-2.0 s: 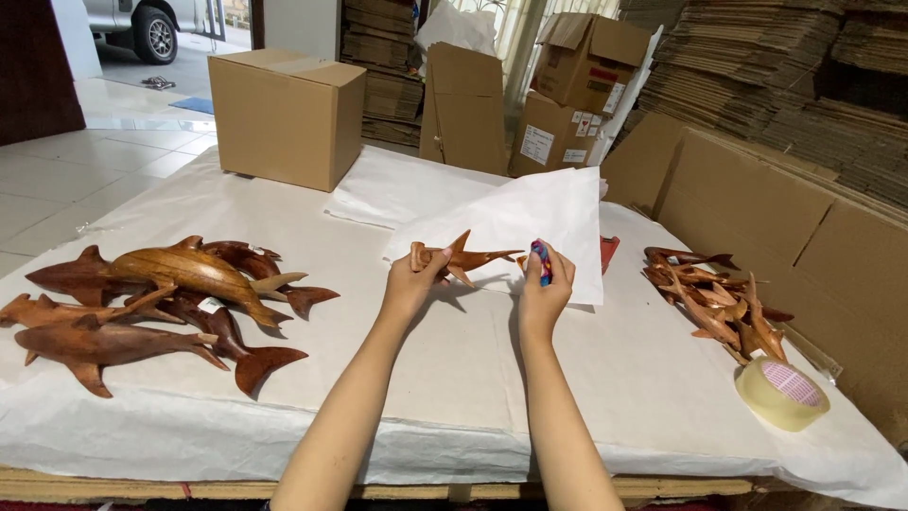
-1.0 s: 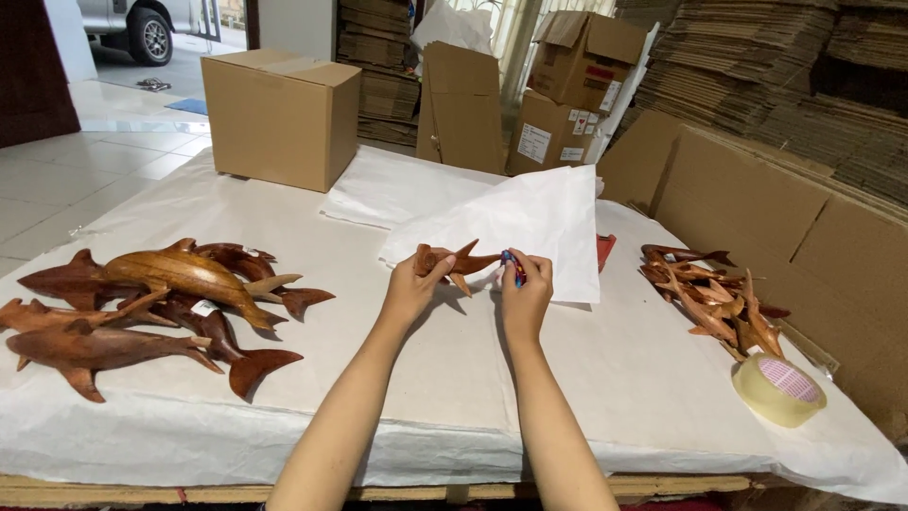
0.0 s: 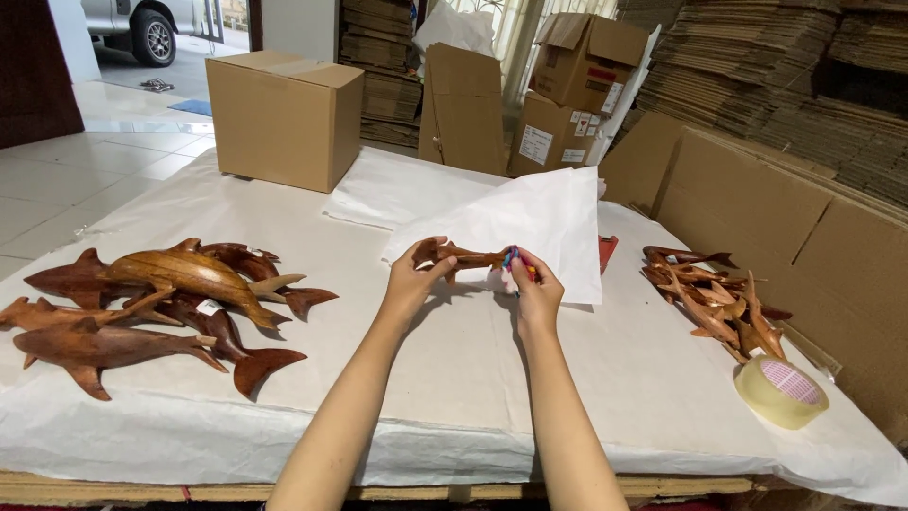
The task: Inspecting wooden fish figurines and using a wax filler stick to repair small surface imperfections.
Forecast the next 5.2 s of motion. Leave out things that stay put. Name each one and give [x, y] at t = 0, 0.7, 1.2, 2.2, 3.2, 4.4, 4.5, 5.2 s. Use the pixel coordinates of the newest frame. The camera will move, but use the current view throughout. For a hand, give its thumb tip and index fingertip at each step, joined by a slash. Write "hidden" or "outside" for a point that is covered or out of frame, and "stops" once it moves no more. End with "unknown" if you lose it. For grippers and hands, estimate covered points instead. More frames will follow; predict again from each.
small wooden hammerhead shark figurine: [463, 258] [461, 260] [459, 258] [452, 283] [447, 279] [506, 252] [502, 256] [490, 262]
small multicolored cloth: [515, 265] [504, 267] [508, 268] [481, 272] [478, 261] [522, 267] [517, 269] [517, 253]
left hand: [456, 258]/[443, 239] [461, 264]/[446, 237] [460, 266]/[446, 237] [472, 303]/[475, 267] [455, 293]/[460, 247] [481, 294]/[460, 252] [489, 303]/[480, 269] [477, 293]/[472, 273]
right hand: [513, 257]/[522, 248] [497, 264]/[502, 249] [498, 266]/[502, 252] [478, 263]/[472, 253] [498, 260]/[487, 250] [531, 260]/[518, 264] [525, 259]/[513, 263] [520, 260]/[533, 234]

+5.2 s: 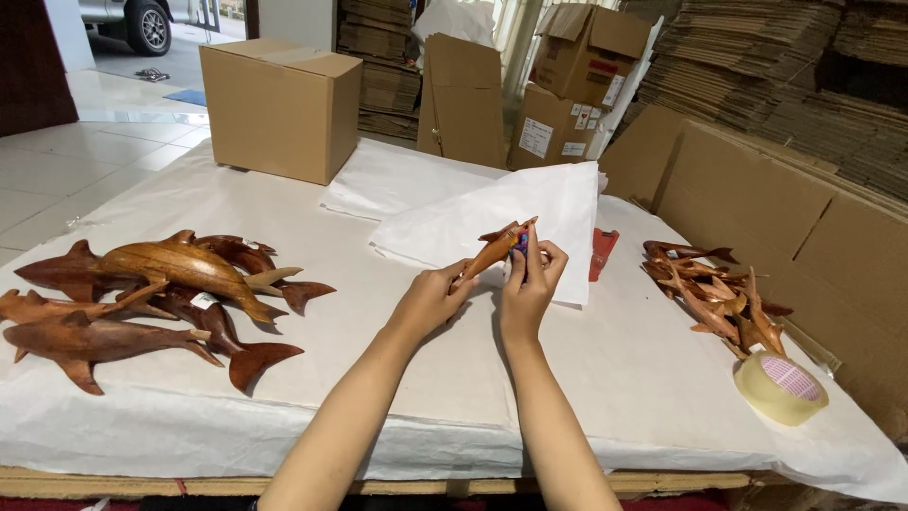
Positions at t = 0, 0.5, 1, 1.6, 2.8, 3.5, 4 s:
small wooden hammerhead shark figurine: [492, 253] [483, 256] [492, 259] [497, 252] [486, 246] [454, 223] [492, 256]
small multicolored cloth: [519, 244] [509, 253] [531, 252] [527, 249] [495, 286] [515, 253] [506, 293]
left hand: [479, 284]/[473, 264] [479, 285]/[472, 263] [479, 285]/[476, 260] [473, 284]/[470, 260] [458, 279]/[470, 248] [438, 253]/[432, 229] [455, 274]/[473, 255]
right hand: [522, 252]/[536, 225] [502, 251]/[508, 238] [530, 248]/[537, 239] [532, 240]/[537, 234] [508, 245]/[494, 276] [520, 250]/[515, 257] [519, 248]/[502, 269]

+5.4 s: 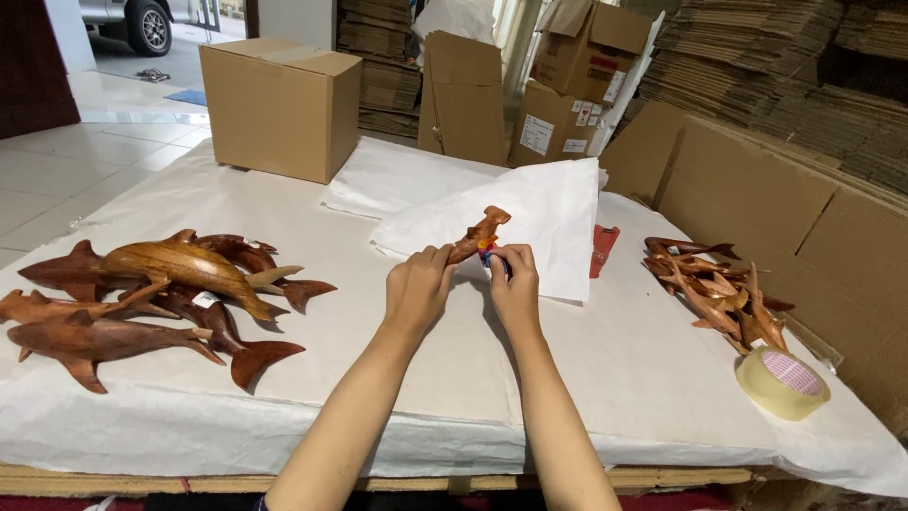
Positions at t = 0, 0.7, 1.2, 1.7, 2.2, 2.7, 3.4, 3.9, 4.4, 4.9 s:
small wooden hammerhead shark figurine: [470, 244] [480, 249] [487, 258] [479, 254] [465, 246] [486, 274] [469, 270] [468, 266] [474, 265] [479, 259]
small multicolored cloth: [492, 258] [497, 277] [512, 277] [495, 275] [516, 256] [521, 257] [505, 254] [500, 248] [508, 246] [515, 232]
left hand: [455, 267]/[447, 248] [452, 272]/[453, 254] [473, 279]/[467, 263] [460, 274]/[455, 256] [449, 271]/[441, 251] [472, 290]/[468, 272] [447, 285]/[447, 267] [452, 282]/[448, 264] [455, 281]/[452, 262] [464, 279]/[456, 263]
right hand: [494, 256]/[490, 253] [509, 246]/[500, 245] [523, 243]/[520, 248] [504, 252]/[501, 242] [521, 249]/[528, 239] [518, 244]/[515, 247] [494, 271]/[491, 261] [490, 265]/[490, 251] [499, 264]/[498, 249] [511, 251]/[519, 226]

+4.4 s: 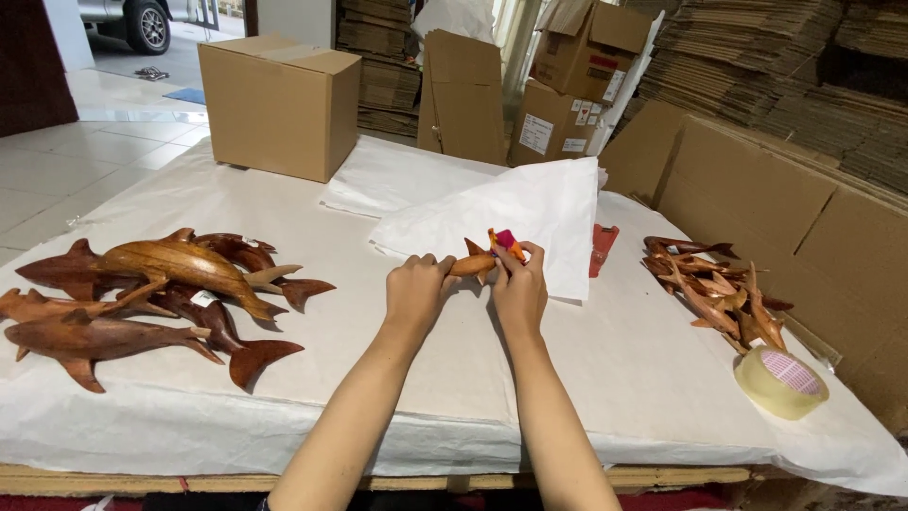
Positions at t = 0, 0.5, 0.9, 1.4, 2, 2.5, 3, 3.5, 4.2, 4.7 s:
small wooden hammerhead shark figurine: [472, 264] [477, 259] [483, 266] [480, 266] [476, 248] [472, 245] [495, 245] [452, 260] [438, 256] [435, 247]
small multicolored cloth: [506, 246] [514, 232] [509, 263] [510, 275] [489, 271] [481, 269] [479, 264] [457, 303] [454, 305] [485, 289]
left hand: [453, 280]/[450, 262] [462, 279]/[455, 262] [464, 284]/[459, 267] [459, 286]/[452, 270] [455, 270]/[456, 265] [462, 271]/[455, 257] [484, 271]/[472, 253] [451, 237]/[443, 231] [430, 233]/[423, 225] [416, 231]/[408, 226]
right hand: [498, 263]/[496, 248] [510, 251]/[517, 226] [527, 242]/[513, 251] [512, 248]/[510, 271] [494, 256]/[489, 245] [499, 247]/[494, 231] [487, 247]/[481, 257] [459, 270]/[444, 278] [441, 286]/[440, 291] [474, 266]/[480, 265]

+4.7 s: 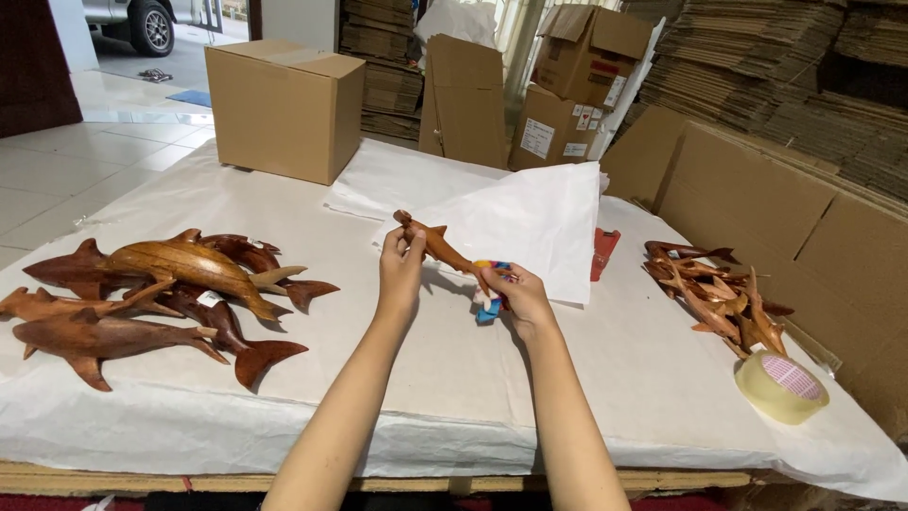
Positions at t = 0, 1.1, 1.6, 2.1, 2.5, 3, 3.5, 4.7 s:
small wooden hammerhead shark figurine: [441, 248] [428, 243] [434, 246] [445, 245] [466, 254] [430, 251] [447, 247] [423, 241]
small multicolored cloth: [491, 291] [468, 287] [536, 252] [468, 266] [486, 262] [458, 288] [506, 258] [491, 267]
left hand: [422, 232]/[414, 227] [409, 226]/[407, 218] [423, 233]/[410, 227] [455, 246]/[445, 232] [464, 251]/[464, 238] [417, 231]/[410, 221] [428, 225]/[410, 223] [400, 219]/[402, 221]
right hand: [480, 268]/[485, 267] [487, 257]/[474, 263] [548, 256]/[563, 244] [464, 264]/[458, 257] [503, 248]/[490, 242] [451, 289]/[457, 286] [500, 247]/[498, 252] [483, 257]/[484, 247]

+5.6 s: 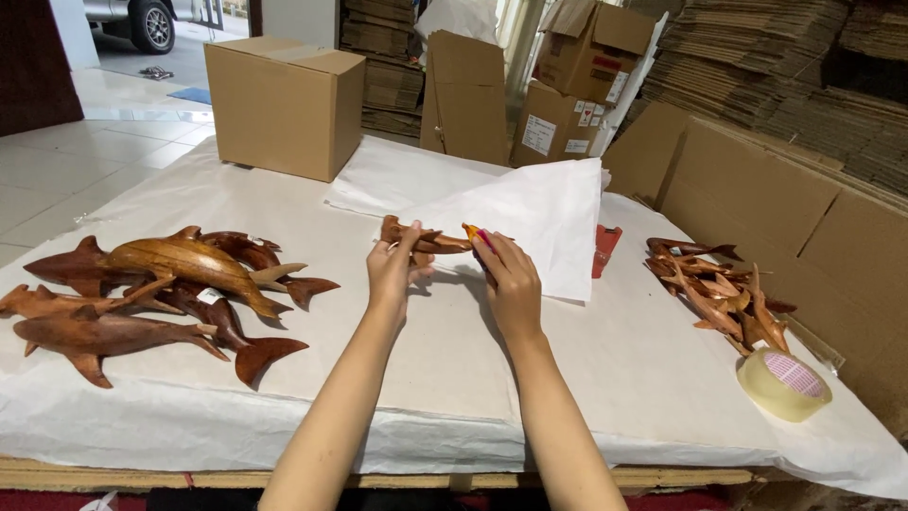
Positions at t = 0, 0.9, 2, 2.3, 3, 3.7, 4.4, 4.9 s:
small wooden hammerhead shark figurine: [431, 243] [448, 229] [494, 264] [488, 258] [472, 249] [482, 260] [492, 275] [491, 265]
small multicolored cloth: [478, 238] [523, 257] [524, 255] [515, 255] [511, 256] [493, 270] [551, 264] [572, 281]
left hand: [417, 223]/[412, 234] [443, 229]/[429, 217] [485, 288]/[475, 239] [481, 288]/[473, 252] [474, 285]/[464, 245] [474, 293]/[481, 252] [486, 300]/[486, 264] [488, 282]/[485, 252]
right hand: [485, 258]/[471, 239] [525, 246]/[528, 245] [533, 242]/[520, 242] [527, 239]/[512, 241] [536, 240]/[511, 247] [492, 244]/[483, 264] [569, 249]/[563, 247] [581, 278]/[583, 273]

